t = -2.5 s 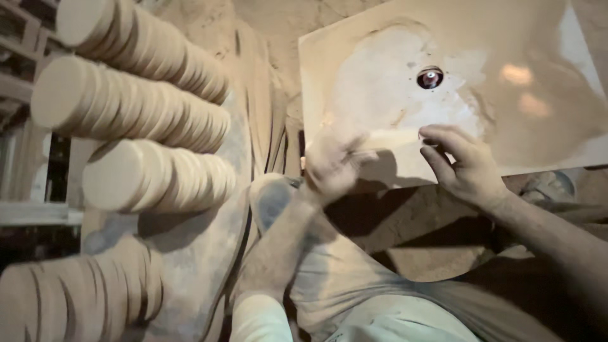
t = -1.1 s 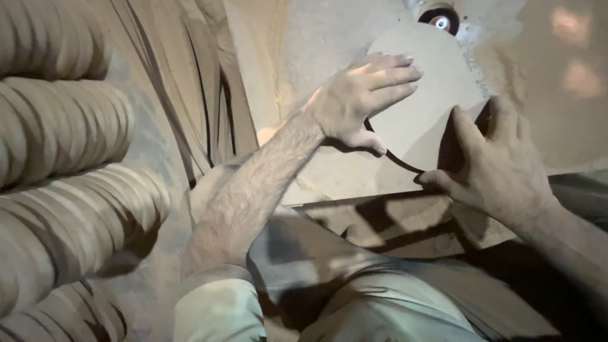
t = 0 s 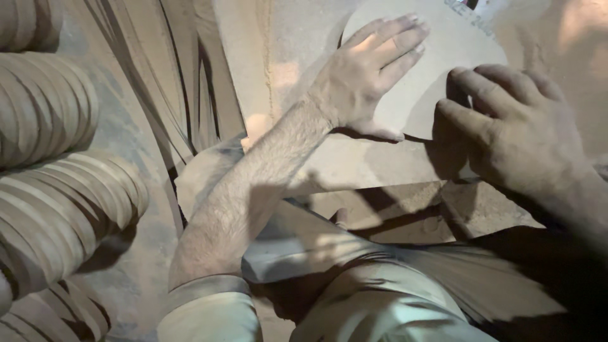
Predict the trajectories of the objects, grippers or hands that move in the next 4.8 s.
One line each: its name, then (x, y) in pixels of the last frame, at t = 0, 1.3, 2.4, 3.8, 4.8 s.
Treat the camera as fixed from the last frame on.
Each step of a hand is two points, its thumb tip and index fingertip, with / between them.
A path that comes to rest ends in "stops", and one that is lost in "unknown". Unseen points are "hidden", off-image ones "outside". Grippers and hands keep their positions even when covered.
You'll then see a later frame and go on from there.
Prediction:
oval wooden board: (425, 68) (441, 58) (434, 36) outside (392, 17)
left hand: (397, 139)/(416, 47) (440, 125)/(427, 35) (407, 105)/(418, 16) (412, 48)/outside (349, 103)/(345, 32)
right hand: (472, 159)/(445, 102) (496, 113)/(460, 70) (464, 92)/(449, 53) (447, 111)/(435, 36) outside

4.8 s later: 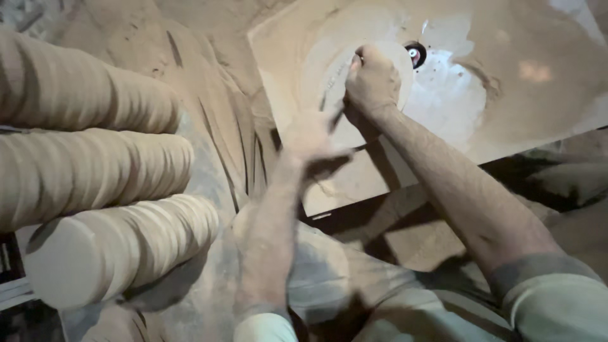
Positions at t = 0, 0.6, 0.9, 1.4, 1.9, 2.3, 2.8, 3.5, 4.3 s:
oval wooden board: (366, 93) (366, 89) (368, 85) (377, 70) (368, 79) (379, 81) (363, 77) (356, 64) (367, 65)
left hand: (350, 153)/(338, 108) (363, 157)/(341, 93) (391, 144)/(350, 100) (379, 130)/(353, 85) (378, 139)/(355, 112) (369, 135)/(357, 103) (381, 113)/(366, 100) (374, 122)/(366, 113) (353, 120)/(354, 43)
right hand: (356, 58)/(356, 55) (350, 48)/(352, 47) (343, 38)/(345, 43) (347, 19)/(349, 21) (358, 61)/(358, 56) (355, 60)/(356, 61) (333, 51)/(335, 50) (343, 51)/(341, 44) (346, 51)/(343, 46)

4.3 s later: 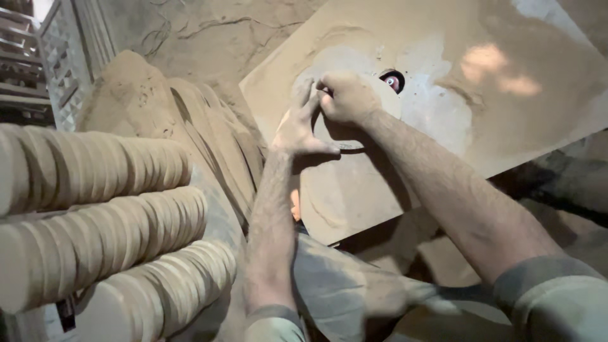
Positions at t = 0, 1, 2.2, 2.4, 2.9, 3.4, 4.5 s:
oval wooden board: (344, 100) (348, 91) (353, 120) (355, 127) (354, 124) (352, 119) (357, 126)
left hand: (339, 151)/(327, 83) (359, 152)/(318, 113) (356, 160)/(317, 127) (360, 163)/(322, 137) (351, 151)/(329, 107) (354, 140)/(335, 130) (356, 156)/(335, 132)
right hand: (321, 91)/(319, 86) (317, 83)/(314, 70) (317, 107)/(322, 105) (321, 107)/(321, 99) (317, 103)/(317, 98) (311, 99)/(310, 98) (328, 93)/(329, 92)

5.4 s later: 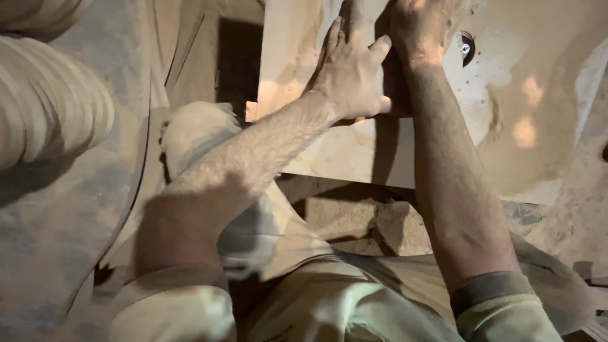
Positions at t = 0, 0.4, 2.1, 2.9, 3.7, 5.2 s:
oval wooden board: (404, 57) (394, 54) (396, 7) (405, 145) hidden outside
left hand: (386, 106)/(383, 41) (376, 91)/(373, 12) (408, 146)/(387, 97) (404, 146)/(352, 113) outside outside
right hand: outside (416, 2)/(426, 1) unknown

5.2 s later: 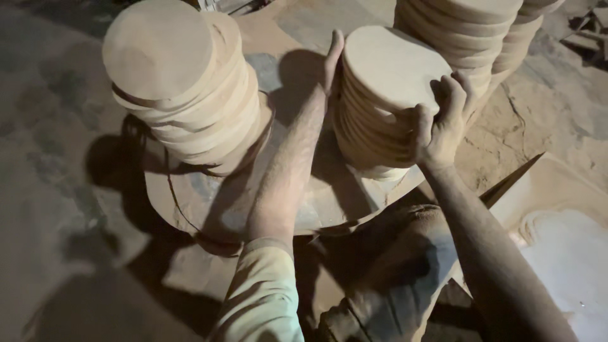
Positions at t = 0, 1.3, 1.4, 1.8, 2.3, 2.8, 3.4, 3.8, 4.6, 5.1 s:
oval wooden board: (395, 68) (397, 82) stops
oval wooden board: (157, 49) (422, 143) (477, 227) (485, 314) (476, 317) (480, 327) (483, 328) (475, 325) (473, 313) (476, 303)
left hand: (333, 30)/(359, 30) (419, 154)/(418, 122) (495, 216)/(491, 189) (520, 290)/(511, 276) (458, 333)/(499, 319) (447, 329)/(493, 319) (445, 322)/(500, 322) (434, 320)/(496, 322) (443, 328)/(494, 309) (455, 327)/(492, 289)
right hand: (426, 103)/(448, 78) (470, 329)/(483, 307) outside/(502, 319) outside (494, 337)/(505, 332) outside outside outside/(489, 339) outside/(475, 329) outside/(476, 320)

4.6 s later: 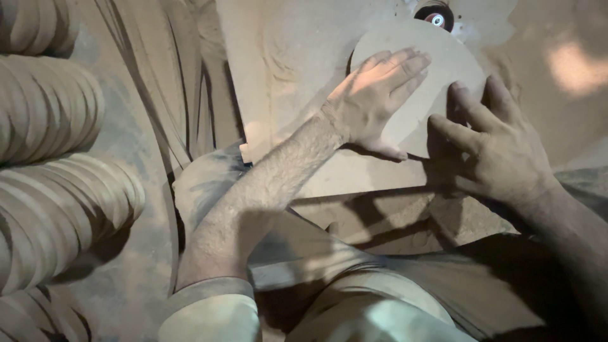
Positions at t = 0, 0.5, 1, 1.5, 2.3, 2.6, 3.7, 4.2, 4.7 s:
oval wooden board: (418, 90) (409, 76) (410, 61) (418, 69) (403, 68) (395, 70) (399, 55) (394, 50) (379, 43)
left hand: (399, 157)/(423, 69) (408, 140)/(397, 51) (397, 125)/(394, 37) (419, 132)/(411, 43) (399, 120)/(378, 48) (397, 116)/(372, 48) (364, 117)/(391, 27) (380, 115)/(375, 30) (385, 98)/(358, 24)
right hand: (439, 174)/(430, 114) (450, 137)/(422, 103) (442, 125)/(416, 93) (462, 146)/(433, 91) (434, 116)/(408, 88) (431, 112)/(405, 86) (420, 108)/(408, 69) (409, 118)/(414, 72) (419, 116)/(405, 76)

